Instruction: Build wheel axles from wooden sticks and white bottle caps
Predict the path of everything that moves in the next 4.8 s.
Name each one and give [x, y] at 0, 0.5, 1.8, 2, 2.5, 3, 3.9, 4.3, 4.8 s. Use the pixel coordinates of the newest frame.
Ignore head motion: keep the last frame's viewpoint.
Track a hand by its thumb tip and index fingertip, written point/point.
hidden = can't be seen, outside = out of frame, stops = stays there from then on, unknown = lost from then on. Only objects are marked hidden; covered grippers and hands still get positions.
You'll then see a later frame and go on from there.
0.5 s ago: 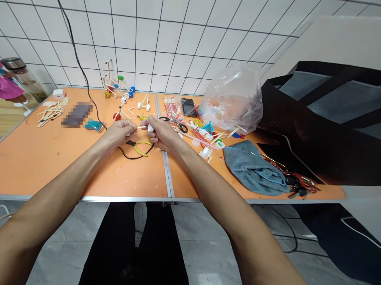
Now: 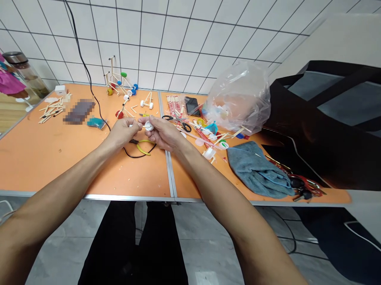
left hand: [143, 125]/[135, 131] [144, 122]/[136, 131] [142, 120]/[141, 125] [137, 117]/[140, 124] [135, 123]/[131, 125] [134, 124]/[131, 127] [132, 129]/[130, 130] [145, 133]/[139, 135] [147, 134]/[141, 134]
right hand: [141, 112]/[141, 121] [140, 112]/[141, 120] [141, 130]/[141, 130] [141, 132]/[140, 132] [145, 123]/[143, 123] [144, 124]/[142, 128] [145, 129]/[145, 132] [143, 126]/[146, 128] [134, 127]/[143, 127]

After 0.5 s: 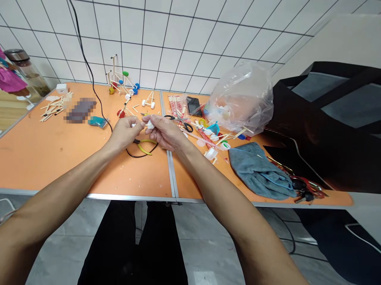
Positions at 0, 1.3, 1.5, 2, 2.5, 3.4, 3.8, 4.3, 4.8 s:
left hand: [145, 122]/[137, 131] [143, 120]/[143, 124] [139, 116]/[142, 124] [137, 123]/[133, 125] [135, 123]/[132, 126] [134, 128]/[131, 130] [146, 133]/[141, 134] [148, 134]/[143, 133] [149, 135]/[144, 136]
right hand: [142, 111]/[142, 119] [143, 129]/[143, 129] [142, 131]/[142, 131] [147, 122]/[144, 123] [145, 124]/[144, 128] [147, 128]/[146, 131] [144, 126]/[148, 128] [136, 126]/[145, 127] [142, 127]/[147, 127]

